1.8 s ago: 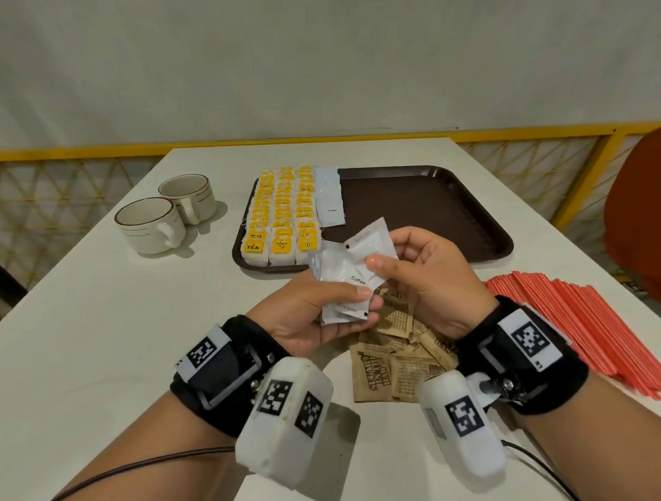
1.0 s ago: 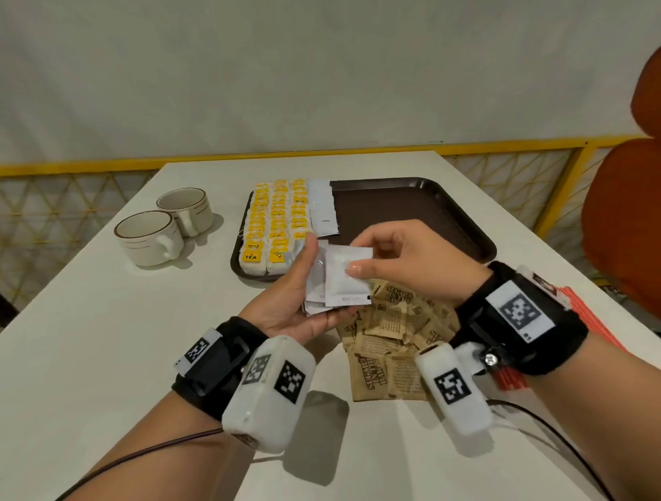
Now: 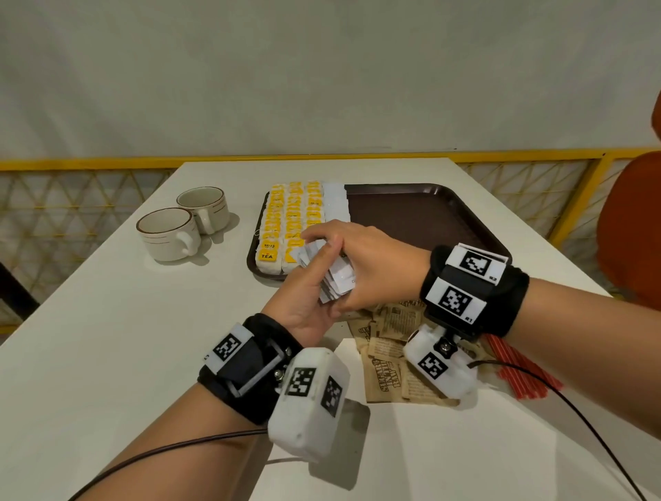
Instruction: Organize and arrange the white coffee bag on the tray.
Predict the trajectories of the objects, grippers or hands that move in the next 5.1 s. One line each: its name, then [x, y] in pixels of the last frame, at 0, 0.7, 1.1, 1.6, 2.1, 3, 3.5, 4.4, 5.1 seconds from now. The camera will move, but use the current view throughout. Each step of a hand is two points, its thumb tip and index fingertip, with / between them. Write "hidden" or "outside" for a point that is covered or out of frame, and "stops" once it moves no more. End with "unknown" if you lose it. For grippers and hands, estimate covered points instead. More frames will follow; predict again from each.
stack of white coffee sachets: [332, 272] [327, 256] [330, 260] [336, 267] [334, 262] [295, 249] [296, 249] [313, 257] [303, 200]
white coffee sachet: hidden hidden hidden [346, 259] [346, 247] [344, 232] [342, 236] hidden [343, 222]
left hand: [337, 236]/[358, 239] [358, 275]/[355, 251] [366, 285]/[360, 254] [372, 285]/[368, 253] [369, 258]/[364, 245] [318, 237]/[322, 236] [319, 238]/[323, 238] [336, 246]/[341, 246] [327, 177]/[333, 196]
right hand: [325, 308]/[299, 235] [340, 304]/[309, 224] [350, 259]/[339, 239] [350, 267]/[341, 244] [355, 265]/[351, 256] [344, 233]/[347, 225] [349, 241]/[354, 221] [327, 241]/[316, 230] [354, 173]/[354, 162]

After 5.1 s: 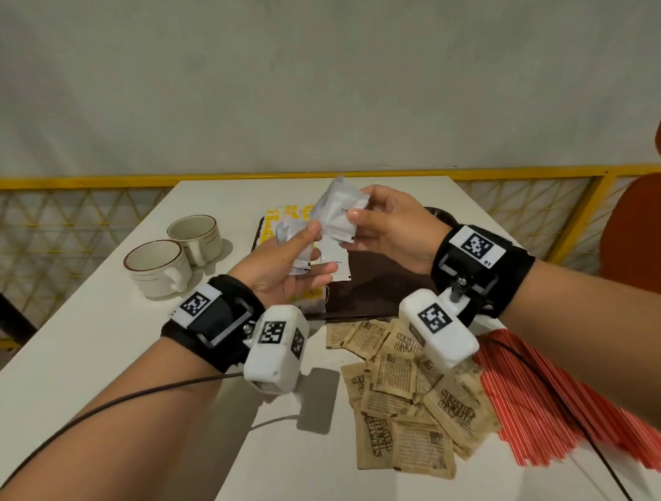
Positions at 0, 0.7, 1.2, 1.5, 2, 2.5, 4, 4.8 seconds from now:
stack of white coffee sachets: [294, 242] [306, 209] [303, 211] [300, 214] [308, 212] [297, 216] [346, 245] [344, 290]
white coffee sachet: [339, 210] [342, 273] [343, 291] [343, 290] [339, 283] [339, 283] [337, 276] [337, 276]
left hand: [319, 221]/[326, 235] [316, 221]/[317, 223] [313, 222]/[313, 223] [311, 226]/[311, 226] [317, 223]/[318, 225] [307, 227]/[307, 228] [351, 210]/[364, 232] [333, 255]/[337, 257]
right hand: [347, 215]/[347, 204] [346, 271]/[354, 261] [346, 284]/[357, 266] [346, 280]/[354, 265] [342, 289]/[351, 276] [341, 286]/[353, 277] [353, 243]/[351, 241] [350, 292]/[364, 284]

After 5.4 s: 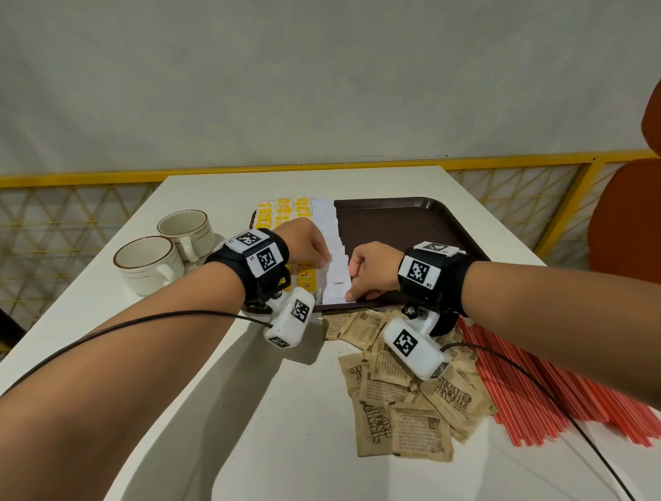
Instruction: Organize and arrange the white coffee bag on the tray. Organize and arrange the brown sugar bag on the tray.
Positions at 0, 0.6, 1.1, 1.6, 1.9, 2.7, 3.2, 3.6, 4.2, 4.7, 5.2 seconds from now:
stack of brown sugar packets: hidden hidden hidden hidden hidden hidden hidden [396, 364] [389, 360] [337, 295] [332, 299]
bunch of brown sugar packets: hidden hidden hidden hidden hidden hidden hidden [431, 350] [424, 352] [415, 289] [392, 285]
left hand: [322, 261]/[329, 260] [261, 221]/[264, 223] [252, 225]/[270, 243] [254, 216]/[272, 235] [256, 214]/[268, 233] [255, 215]/[268, 230] [310, 208]/[306, 214] [394, 387]/[404, 356] [391, 392]/[400, 341] [337, 282]/[353, 279] [336, 306]/[347, 286]
right hand: [346, 299]/[353, 278] [347, 272]/[349, 263] [344, 282]/[357, 256] [346, 257]/[355, 241] [338, 255]/[339, 252] [342, 243]/[346, 242] [351, 257]/[349, 250] [438, 390]/[403, 317] [408, 370]/[384, 329] [408, 279]/[408, 259] [392, 280]/[394, 264]

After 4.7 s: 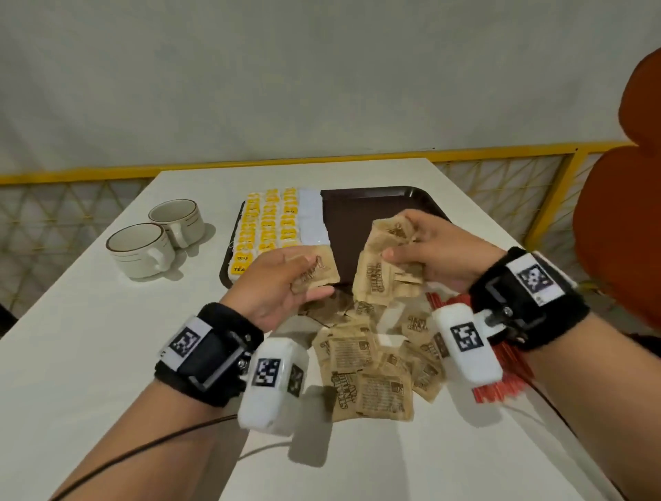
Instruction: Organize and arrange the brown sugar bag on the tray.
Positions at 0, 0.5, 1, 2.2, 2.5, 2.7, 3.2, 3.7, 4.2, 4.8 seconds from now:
stack of brown sugar packets: [315, 269] [311, 273] [325, 282] [324, 278] [334, 286] [335, 287] [313, 295] [300, 159] [293, 137] [307, 167]
bunch of brown sugar packets: [387, 261] [369, 261] [371, 262] [369, 279] [369, 284] [367, 284] [362, 279] [347, 154] [342, 130] [371, 172]
left hand: [315, 256]/[330, 254] [314, 279]/[325, 262] [316, 266]/[337, 269] [306, 264]/[319, 270] [321, 274]/[332, 279] [324, 264]/[342, 274] [324, 282]/[340, 276] [323, 139]/[334, 141] [312, 113]/[317, 116] [340, 162]/[341, 156]
right hand: [381, 252]/[381, 234] [369, 256]/[372, 242] [363, 256]/[378, 237] [353, 275]/[350, 258] [349, 281]/[343, 273] [349, 280]/[342, 272] [349, 270]/[344, 253] [333, 142]/[330, 121] [331, 125]/[324, 107] [344, 158]/[340, 142]

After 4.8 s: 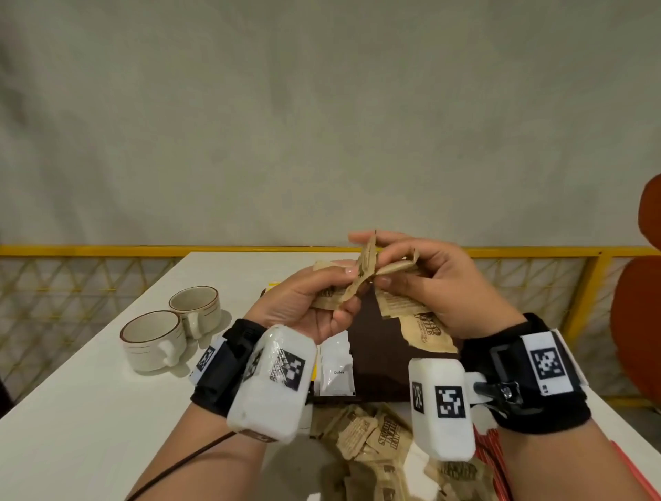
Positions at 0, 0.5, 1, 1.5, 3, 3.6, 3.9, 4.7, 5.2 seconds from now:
stack of brown sugar packets: [337, 284] [343, 262] [327, 275] [321, 275] [349, 292] [362, 295] [366, 292] [310, 268] [348, 284]
bunch of brown sugar packets: [405, 299] [399, 266] [401, 286] [390, 264] [394, 334] [402, 324] [401, 325] [359, 263] [393, 292]
left hand: [371, 282]/[371, 275] [326, 227]/[368, 244] [335, 283]/[336, 277] [322, 261]/[344, 258] [369, 267]/[379, 268] [393, 292]/[392, 280] [396, 307]/[396, 283] [329, 248]/[331, 243] [361, 258]/[381, 262]
right hand: [376, 280]/[374, 268] [379, 254]/[371, 246] [373, 266]/[365, 250] [374, 259]/[366, 260] [349, 300]/[351, 281] [374, 257]/[380, 239] [373, 258]/[374, 249] [360, 266]/[357, 255] [362, 265]/[360, 256]

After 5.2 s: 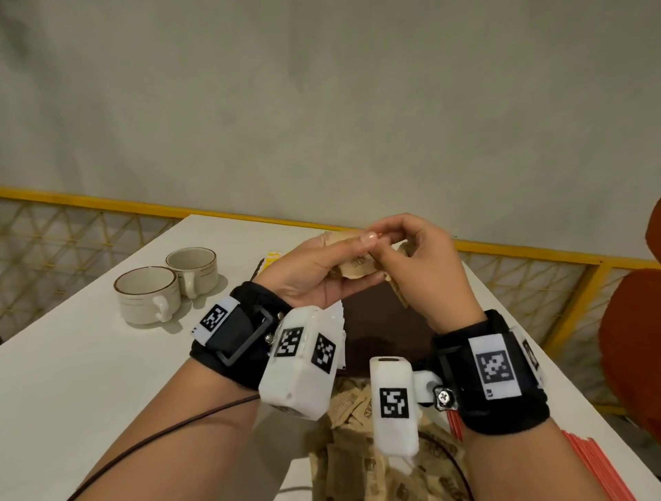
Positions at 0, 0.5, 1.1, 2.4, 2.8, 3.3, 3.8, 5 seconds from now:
stack of brown sugar packets: [352, 257] [331, 243] [338, 244] [359, 270] [361, 261] [350, 256] [355, 263] [276, 237]
bunch of brown sugar packets: [398, 271] [376, 244] hidden hidden hidden hidden hidden hidden
left hand: [369, 231]/[388, 239] [347, 236]/[362, 228] [351, 225]/[362, 228] [373, 271]/[382, 266] [393, 264]/[401, 257] [382, 282]/[390, 244] [381, 276]/[399, 248] [283, 226]/[306, 218]
right hand: [368, 240]/[368, 230] [381, 249]/[380, 211] [377, 237]/[377, 231] [357, 289]/[336, 233] [342, 287]/[336, 245] [368, 275]/[354, 230] [363, 285]/[364, 271] [357, 271]/[368, 269]

